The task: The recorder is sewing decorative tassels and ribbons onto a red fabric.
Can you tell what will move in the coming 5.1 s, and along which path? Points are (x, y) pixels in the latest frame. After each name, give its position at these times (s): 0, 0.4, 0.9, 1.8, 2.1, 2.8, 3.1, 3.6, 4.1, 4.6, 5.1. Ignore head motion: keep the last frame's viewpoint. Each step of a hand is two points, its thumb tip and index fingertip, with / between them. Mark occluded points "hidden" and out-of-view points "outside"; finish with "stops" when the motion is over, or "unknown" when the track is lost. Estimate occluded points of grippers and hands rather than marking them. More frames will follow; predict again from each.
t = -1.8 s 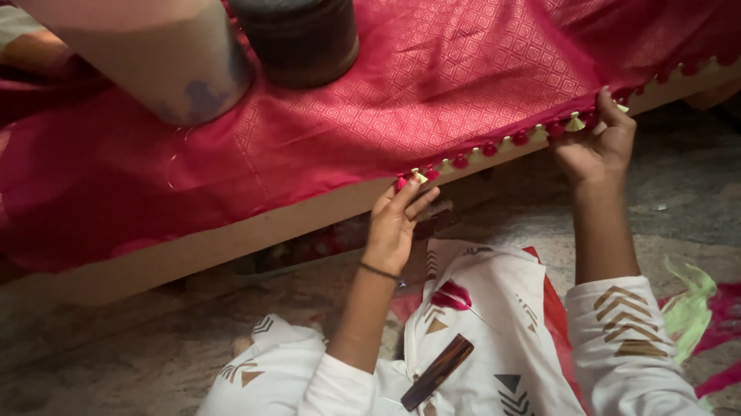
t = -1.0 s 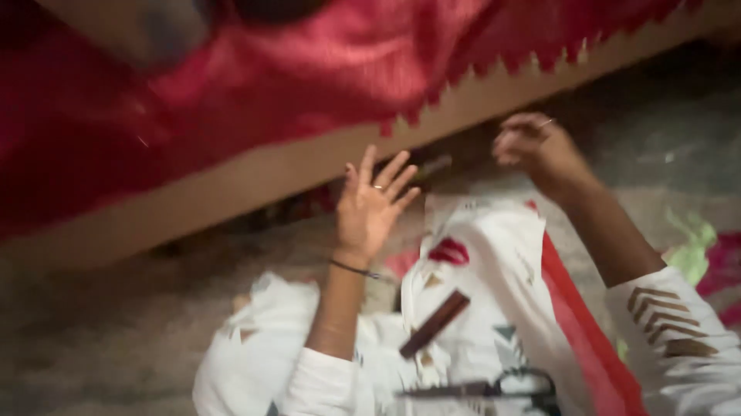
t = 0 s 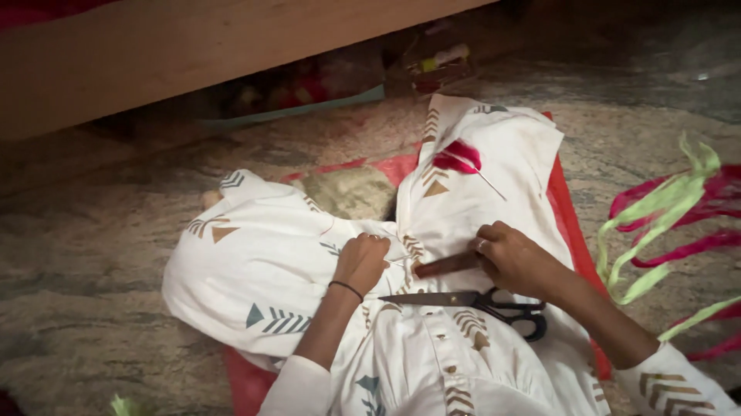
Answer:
brown comb: (461, 261) (460, 258) (472, 267) (464, 282) stops
light green thread bundle: (662, 202) (662, 202) (662, 202) (662, 202) (673, 202) (622, 149) (520, 190) (497, 206) (479, 208) (473, 210) (470, 212)
left hand: (389, 263)/(383, 257) (396, 254)/(397, 256) (371, 195)/(366, 190) (379, 195)/(376, 187) (371, 193)/(371, 185) (552, 219)/(548, 219) (429, 190)/(437, 206) (402, 217)/(409, 231) (391, 219)/(402, 233) (392, 226)/(401, 240) (395, 236)/(400, 245)
right hand: (486, 265)/(477, 257) (486, 268)/(477, 252) (518, 263)/(517, 254) (625, 237)/(625, 240) (630, 226)/(625, 229) (708, 100)/(695, 115) (614, 181)/(597, 179) (567, 212)/(560, 205) (562, 207)/(558, 196) (531, 218)/(526, 220) (529, 214)/(526, 216)

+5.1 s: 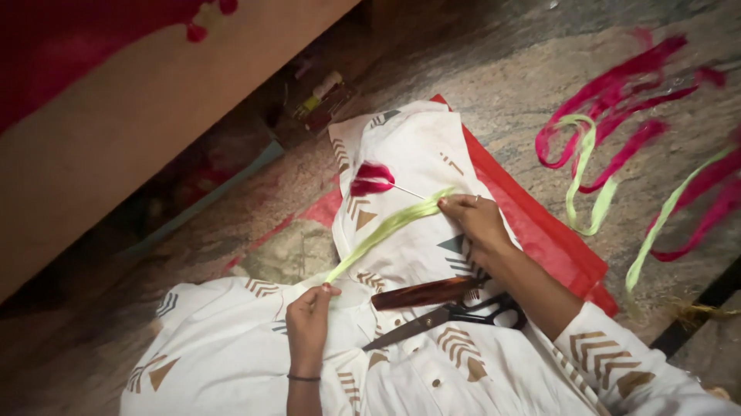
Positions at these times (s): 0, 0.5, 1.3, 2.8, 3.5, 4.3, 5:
brown comb: (425, 292) (425, 292) (425, 292) (425, 292) (402, 199) (384, 231) (434, 147)
light green thread bundle: (380, 233) (381, 246) (394, 234) (332, 259) (330, 255) (342, 237) (348, 238)
left hand: (326, 289)/(338, 294) (307, 296)/(321, 305) (319, 300)/(308, 291) (270, 297)/(268, 290) (284, 294)/(279, 285) (301, 290)/(299, 284) (305, 298)/(306, 289)
right hand: (441, 204)/(441, 207) (445, 206)/(450, 211) (354, 276)/(349, 268) (444, 244)/(449, 235) (421, 211)/(413, 197) (398, 232)/(387, 222) (441, 172)/(441, 167)

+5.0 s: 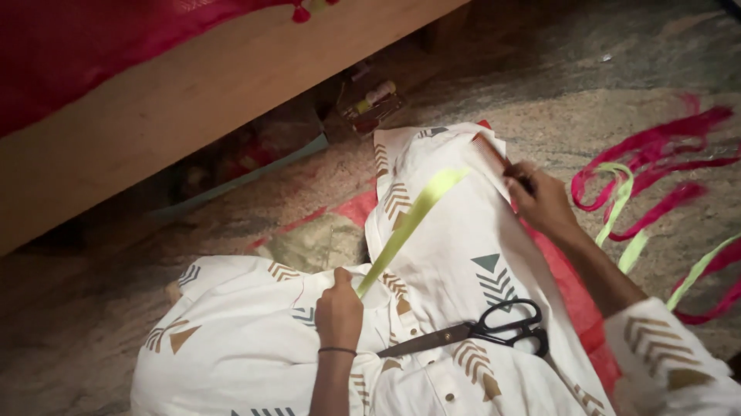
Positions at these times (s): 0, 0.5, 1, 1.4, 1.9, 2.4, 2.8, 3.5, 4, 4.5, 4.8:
brown comb: (501, 162) (447, 287) (447, 287) (447, 287) (447, 287) (447, 287) (447, 287) (447, 287) (447, 287) (447, 287) (452, 299)
light green thread bundle: (402, 233) (398, 249) (399, 236) (400, 236) (395, 243) (395, 244) (394, 248) (416, 231) (429, 214) (425, 224) (421, 225)
left hand: (344, 285)/(346, 276) (349, 261)/(347, 252) (337, 290)/(335, 284) (335, 289)/(335, 281) (334, 294)/(334, 285) (333, 296)/(333, 286) (335, 289)/(333, 284) (352, 269)/(349, 261) (335, 268)/(331, 259) (362, 257)/(360, 252) (352, 260)/(350, 254)
right hand: (505, 187)/(503, 183) (425, 177)/(412, 163) (478, 186)/(476, 177) (475, 162)/(468, 154) (438, 191)/(437, 189) (449, 182)/(447, 182) (448, 188)/(444, 180) (486, 182)/(480, 182) (376, 273)/(363, 265) (501, 177)/(497, 171) (451, 292)/(448, 287)

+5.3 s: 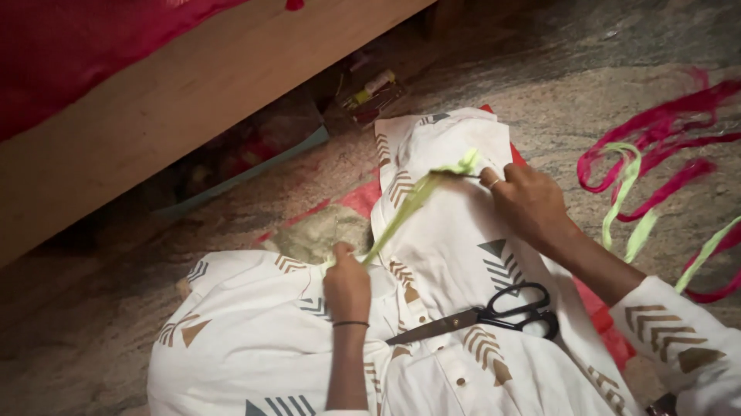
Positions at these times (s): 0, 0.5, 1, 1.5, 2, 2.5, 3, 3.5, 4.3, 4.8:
brown comb: (469, 174) (504, 151) (472, 190) (472, 253) (465, 254) stops
light green thread bundle: (402, 217) (406, 220) (403, 222) (400, 222) (302, 267) (258, 343) (247, 372) (249, 376) (225, 404) (216, 383)
left hand: (349, 259)/(346, 252) (352, 278)/(350, 268) (350, 282)/(350, 271) (340, 281)/(338, 272) (224, 284)/(216, 274) outside (372, 292)/(358, 289) (364, 306)/(362, 294) (282, 285)/(282, 275) (294, 262)/(296, 253)
right hand: (489, 196)/(482, 181) (506, 165)/(505, 162) (483, 192)/(476, 182) (489, 245)/(487, 239) (368, 243)/(362, 245) (344, 269)/(340, 270) (380, 295)/(372, 295) (371, 287)/(369, 289) (339, 230)/(332, 231) (337, 235)/(333, 228)

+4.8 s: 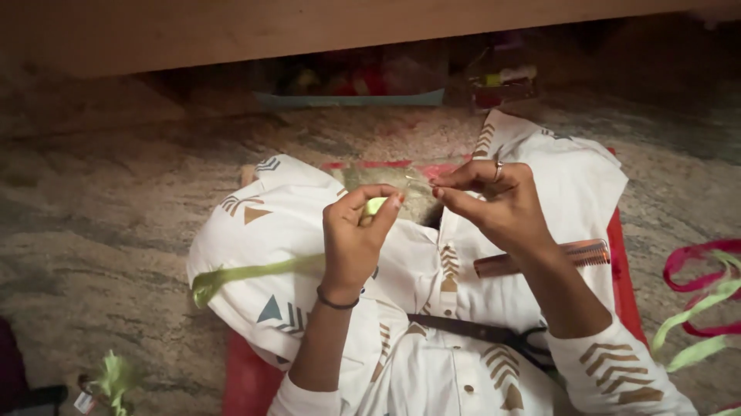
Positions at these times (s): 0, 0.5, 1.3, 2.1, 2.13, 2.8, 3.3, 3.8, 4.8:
light green thread bundle: (289, 266) (299, 277) (312, 275) (315, 282) (314, 283) (315, 289) (308, 288) (314, 287) (325, 280)
sewing needle: (433, 185) (452, 207) (439, 204) (427, 207) (426, 206) (431, 228) (433, 242) (443, 226) (447, 216)
left hand: (395, 199)/(398, 193) (411, 213)/(414, 206) (405, 193)/(411, 192) (408, 198)/(413, 197) (410, 199)/(415, 198) (431, 208)/(429, 188) (426, 208)/(424, 203) (431, 202)/(428, 201) (442, 198)/(436, 206)
right hand: (443, 193)/(441, 186) (450, 210)/(463, 212) (441, 207)/(446, 211) (432, 211)/(425, 185) (432, 210)/(426, 188) (443, 195)/(438, 205) (442, 196)/(438, 200) (443, 204)/(439, 203) (456, 220)/(447, 228)

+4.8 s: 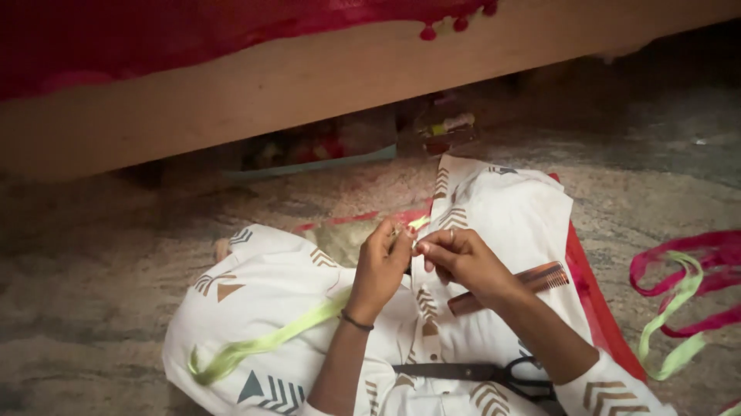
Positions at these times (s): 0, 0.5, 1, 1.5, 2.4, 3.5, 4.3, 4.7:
light green thread bundle: (303, 322) (298, 319) (294, 326) (280, 323) (415, 251) (615, 127) (496, 210) (507, 192)
sewing needle: (415, 246) (404, 245) (394, 243) (376, 257) (435, 204) hidden (461, 253) (465, 224)
left hand: (407, 230)/(403, 238) (398, 256)/(389, 248) (373, 269)/(374, 275) (360, 258)/(356, 257) (403, 314)/(403, 318) (398, 269)/(400, 272) (433, 258)/(436, 252) (455, 231)/(461, 223)
right hand: (423, 249)/(416, 258) (413, 261)/(406, 257) (399, 251)/(397, 248) (381, 263)/(379, 257) (441, 209)/(444, 206) (623, 134)/(624, 137) (461, 265)/(470, 270) (473, 224)/(473, 222)

